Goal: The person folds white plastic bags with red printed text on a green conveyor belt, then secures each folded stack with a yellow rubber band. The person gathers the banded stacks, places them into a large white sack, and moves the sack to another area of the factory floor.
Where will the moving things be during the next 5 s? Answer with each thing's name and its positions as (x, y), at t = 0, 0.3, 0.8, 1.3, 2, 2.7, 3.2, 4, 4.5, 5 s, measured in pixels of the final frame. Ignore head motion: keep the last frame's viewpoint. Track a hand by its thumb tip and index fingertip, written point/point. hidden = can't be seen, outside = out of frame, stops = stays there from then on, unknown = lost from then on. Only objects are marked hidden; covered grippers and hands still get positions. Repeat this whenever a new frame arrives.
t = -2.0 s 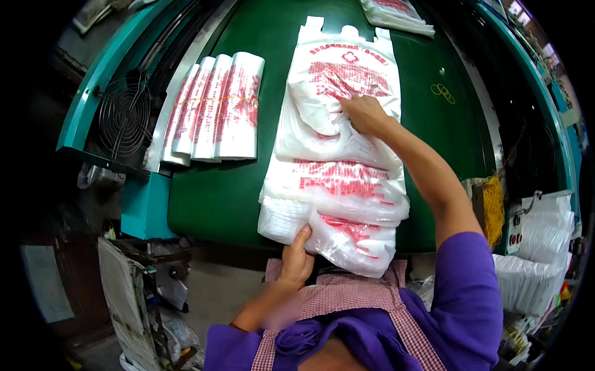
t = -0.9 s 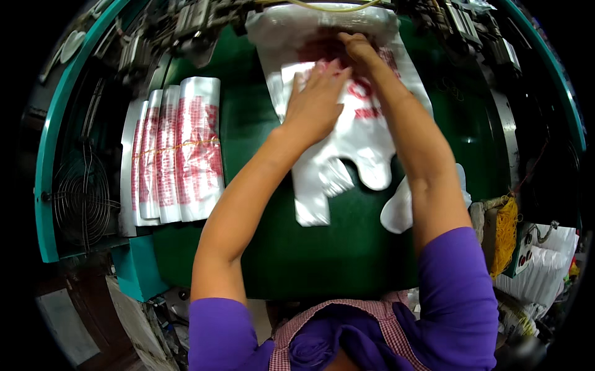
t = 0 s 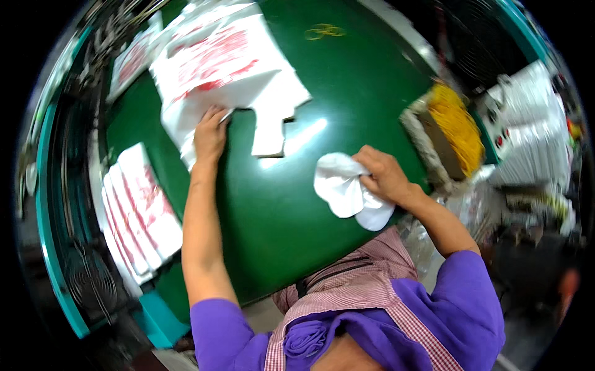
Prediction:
stack of white printed plastic bags: (223, 79) (224, 114) (233, 141) (252, 163) (267, 160) (264, 158) (264, 147) (285, 188) (288, 196) (259, 201)
white plastic handle cutouts: (351, 188) (496, 168) (478, 156) hidden hidden hidden hidden hidden hidden hidden
left hand: (224, 121)/(223, 109) (238, 186)/(244, 174) (263, 228)/(267, 218) (291, 252)/(291, 231) (248, 229)/(249, 221) (268, 187)/(260, 185) (257, 203)/(261, 182) (265, 215)/(268, 202) (276, 202)/(268, 177) (259, 221)/(251, 200)
right hand: (363, 176)/(355, 162) (494, 172)/(499, 158) (457, 150)/(457, 147) (471, 170)/(472, 162) (373, 211)/(356, 212) (305, 192)/(287, 156) (337, 218)/(323, 202) (352, 189)/(334, 171) (308, 146)/(307, 140) (291, 58)/(294, 56)

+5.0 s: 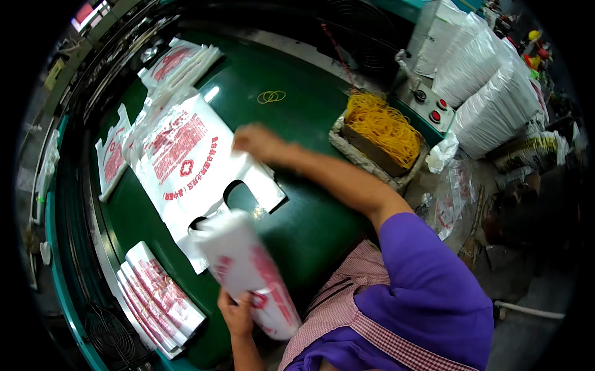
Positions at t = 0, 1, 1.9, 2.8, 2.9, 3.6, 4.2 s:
stack of white printed plastic bags: (249, 274) (199, 257) (159, 263) stops
stack of white printed plastic bags: (189, 162) (189, 162) (242, 235) (226, 228) (224, 228) (233, 234) (260, 263)
left hand: (247, 290)/(238, 276) (198, 286)/(180, 276) (265, 329)/(258, 311) (257, 281)/(258, 268) (251, 275)/(252, 265) (252, 288)/(251, 276) (248, 280)/(250, 267)
right hand: (232, 152)/(235, 149) (186, 267)/(177, 242) (348, 244)/(317, 239) (270, 256)/(253, 237) (268, 260)/(249, 238) (291, 230)/(280, 225) (310, 238)/(292, 242)

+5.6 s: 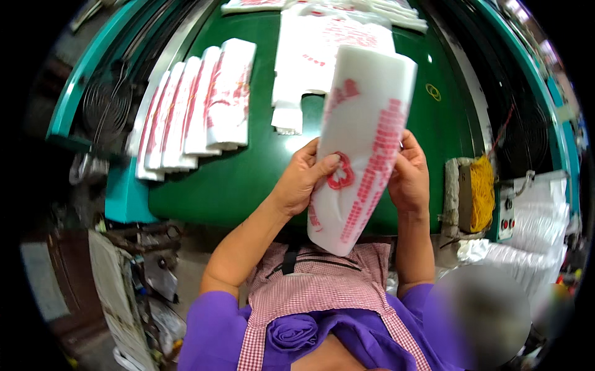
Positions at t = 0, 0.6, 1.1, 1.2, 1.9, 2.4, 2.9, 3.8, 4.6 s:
stack of white printed plastic bags: (361, 148) (293, 144) (241, 81) (242, 71) (246, 67) stops
stack of white printed plastic bags: (316, 51) (316, 51) (316, 51) (316, 51) (339, 124) (334, 129) (323, 140) (317, 120) (321, 129)
yellow rubber band: hidden (303, 141) (280, 108) (276, 102) (247, 61) (247, 61) (247, 61) (247, 61) hidden
left hand: (334, 159)/(340, 142) (280, 145)/(274, 135) (168, 130)/(154, 146) (173, 110)/(156, 125) (283, 235)/(285, 200) (269, 231)/(290, 209) (259, 219)/(265, 214) (297, 191)/(313, 179) (290, 179)/(307, 168)
right hand: (379, 149)/(375, 135) (325, 158)/(335, 123) (221, 103)/(239, 74) (227, 91)/(240, 66) (344, 189)/(342, 174) (378, 101)/(398, 87) (383, 235)/(370, 213) (323, 177)/(325, 156) (370, 183)/(357, 174)

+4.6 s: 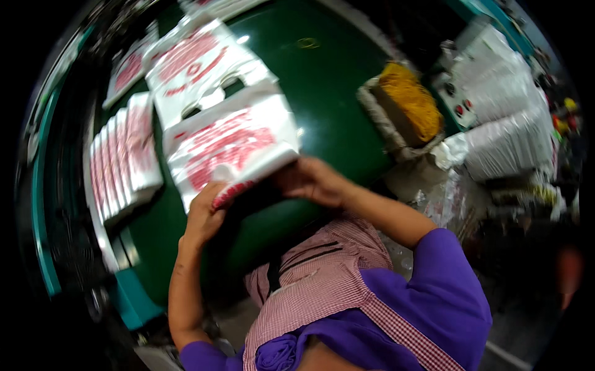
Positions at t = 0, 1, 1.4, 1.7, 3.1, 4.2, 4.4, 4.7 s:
stack of white printed plastic bags: (232, 148) (250, 204) (257, 200) (261, 223) (221, 158) (147, 137) (148, 126) (150, 123)
stack of white printed plastic bags: (197, 70) (197, 70) (197, 70) (197, 70) (197, 70) (197, 70) (205, 76) (218, 100)
left hand: (228, 210)/(234, 192) (241, 234)/(241, 219) (252, 206)/(241, 182) (252, 230)/(246, 217) (208, 173)/(206, 157) (171, 160)/(163, 148) (165, 145)/(160, 137) (193, 174)/(180, 156)
right hand: (292, 167)/(280, 166) (302, 216)/(296, 191) (271, 106)/(274, 97) (315, 50)/(317, 50) (228, 135)/(219, 127) (170, 124)/(169, 116) (226, 105)/(222, 96) (244, 138)/(245, 137)

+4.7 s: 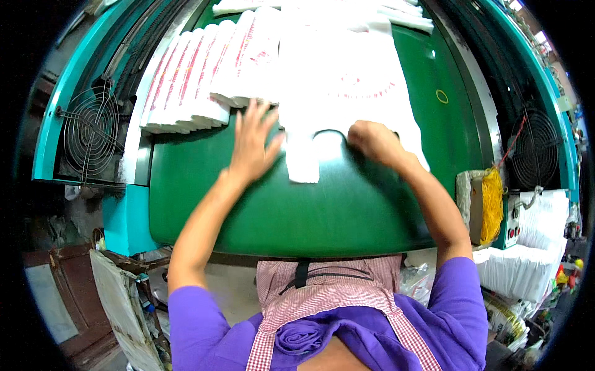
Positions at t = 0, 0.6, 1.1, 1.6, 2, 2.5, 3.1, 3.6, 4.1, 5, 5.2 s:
stack of white printed plastic bags: (346, 88) (358, 173) (361, 150) (360, 143) (366, 156) (350, 201) (350, 198) (343, 208) (349, 194) (326, 131) (302, 66)
yellow rubber band: (442, 96) (442, 96) (442, 96) (442, 96) (442, 96) (442, 96) (442, 96) (442, 96) (414, 107) (340, 138) (328, 120)
left hand: (281, 143)/(278, 115) (261, 245)/(282, 233) (318, 188)/(323, 171) (318, 194)/(327, 187) (325, 207)/(344, 183) (302, 230)/(315, 221) (334, 211)/(333, 200) (337, 209)/(341, 183) (339, 206)/(329, 181) (301, 136)/(297, 126) (297, 97)/(292, 71)
right hand: (352, 142)/(352, 142) (390, 246)/(393, 225) (363, 203)/(364, 188) (356, 191)/(361, 165) (354, 225)/(361, 196) (397, 214)/(392, 183) (405, 224)/(396, 199) (395, 146)/(394, 139) (395, 126)/(392, 119) (340, 157)/(350, 116) (298, 66)/(309, 49)

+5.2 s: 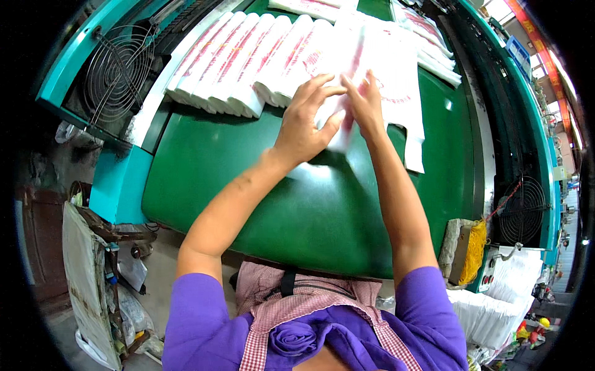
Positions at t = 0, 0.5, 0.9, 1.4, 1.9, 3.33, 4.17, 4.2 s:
stack of white printed plastic bags: (346, 88) (301, 45) (307, 54) stops
stack of white printed plastic bags: (395, 79) (371, 96) (361, 188) (364, 191) (372, 184) (387, 181) (353, 231) (351, 230)
yellow rubber band: (354, 145) (338, 91) (321, 46) hidden hidden hidden hidden hidden
left hand: (341, 117)/(346, 92) (308, 77)/(311, 69) (284, 264)/(309, 237) (279, 241)/(295, 239) (339, 206)/(352, 190) (347, 179)/(356, 160) (306, 225)/(319, 221) (311, 224)/(324, 220)
right hand: (342, 87)/(354, 74) (366, 152)/(375, 149) (363, 220)/(371, 193) (384, 280)/(386, 261) (366, 215)/(369, 201) (350, 231)/(366, 200) (373, 253)/(365, 242) (374, 251)/(365, 240)

